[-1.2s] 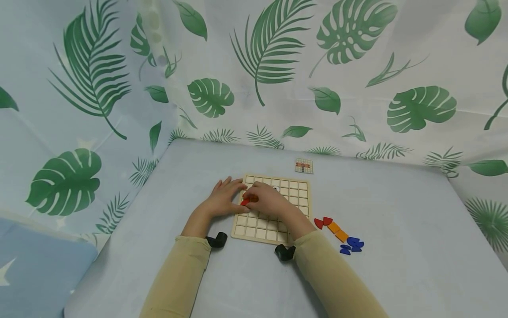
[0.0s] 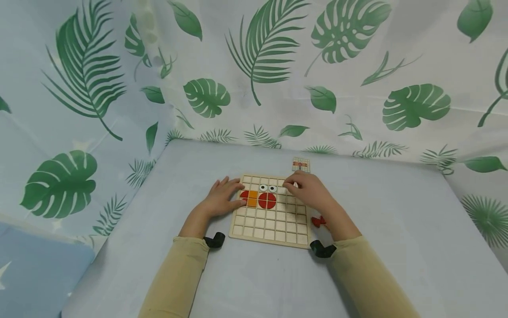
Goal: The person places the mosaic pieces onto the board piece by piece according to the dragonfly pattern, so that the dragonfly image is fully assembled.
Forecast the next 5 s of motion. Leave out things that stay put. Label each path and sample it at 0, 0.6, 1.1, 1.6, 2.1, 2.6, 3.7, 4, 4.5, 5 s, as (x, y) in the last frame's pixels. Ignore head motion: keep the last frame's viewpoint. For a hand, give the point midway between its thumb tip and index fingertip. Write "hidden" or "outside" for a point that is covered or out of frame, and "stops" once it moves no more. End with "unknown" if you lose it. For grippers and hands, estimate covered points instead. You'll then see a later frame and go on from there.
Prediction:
orange square piece: (331, 226) (331, 226) (331, 226) (331, 226) (331, 224) (332, 223) (335, 217) (325, 206) (299, 195) (283, 196)
right hand: (292, 186) (361, 201) (360, 225) (343, 223) (340, 224) (340, 224) (342, 218) (333, 209) (306, 196) (291, 197)

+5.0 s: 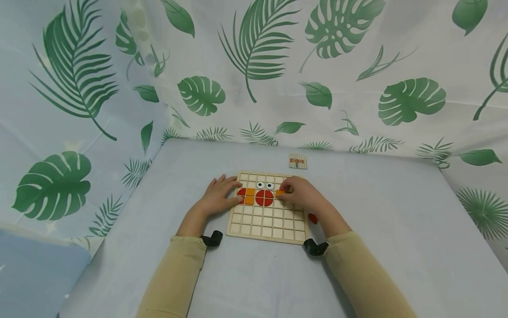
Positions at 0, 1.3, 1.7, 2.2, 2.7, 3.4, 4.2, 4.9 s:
right hand: (287, 194) (294, 189) (321, 192) (348, 211) (346, 223) (345, 219) (331, 215) (333, 208)

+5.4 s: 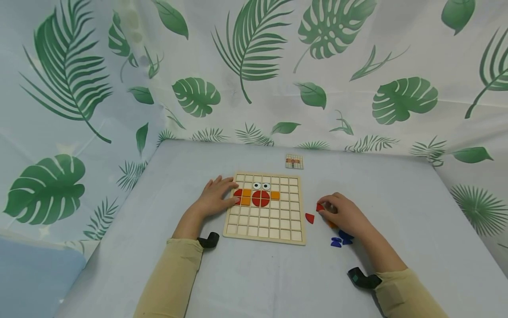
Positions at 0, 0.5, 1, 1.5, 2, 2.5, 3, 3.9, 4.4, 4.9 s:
red quarter-circle piece: (321, 207) (322, 205) (300, 192) (287, 190) (284, 195) stops
right hand: (326, 208) (327, 207) (306, 194) (292, 194) (291, 195) (291, 196) (294, 193) (339, 216) stops

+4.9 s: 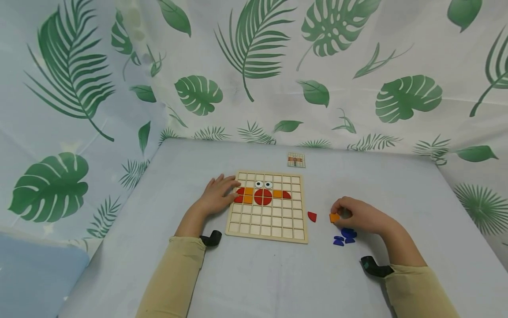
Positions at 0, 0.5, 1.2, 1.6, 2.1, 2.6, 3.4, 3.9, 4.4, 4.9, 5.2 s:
orange square piece: (335, 217) (325, 208) (291, 198) (279, 200) stops
red quarter-circle piece: (312, 216) (312, 216) (312, 216) (312, 216) (312, 216) (312, 216) (312, 216) (312, 213) (313, 210) (317, 206) (318, 206)
right hand: (341, 218) (333, 209) (298, 199) (287, 201) (284, 202) (285, 201) (322, 210) (321, 215) (324, 210) (330, 206) (327, 206)

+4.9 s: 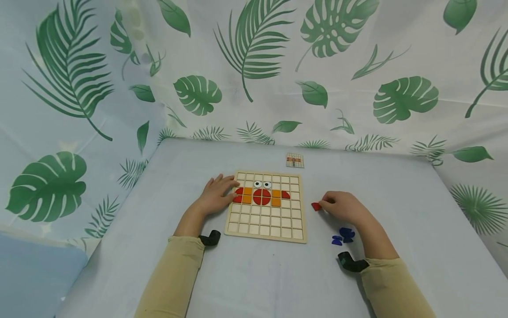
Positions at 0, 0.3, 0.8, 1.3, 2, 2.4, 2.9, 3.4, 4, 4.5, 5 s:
red quarter-circle piece: (316, 206) (317, 206) (316, 205) (306, 199) (285, 201) stops
blue half-oval piece: (345, 231) (345, 231) (345, 231) (345, 231) (345, 231) (345, 231) (345, 231) (345, 231) (345, 231) (343, 226) (340, 219)
right hand: (328, 206) (326, 206) (323, 207) (312, 202) (293, 202) (292, 203) (296, 199) (338, 202) (353, 224) (352, 224) (350, 221)

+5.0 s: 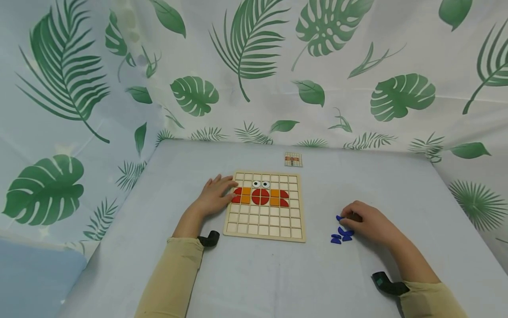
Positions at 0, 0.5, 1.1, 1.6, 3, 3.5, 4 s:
blue half-oval piece: (339, 218) (339, 220) (339, 217) (308, 204) (256, 209) stops
right hand: (349, 220) (346, 219) (347, 217) (316, 205) (264, 209) (264, 209) (278, 198)

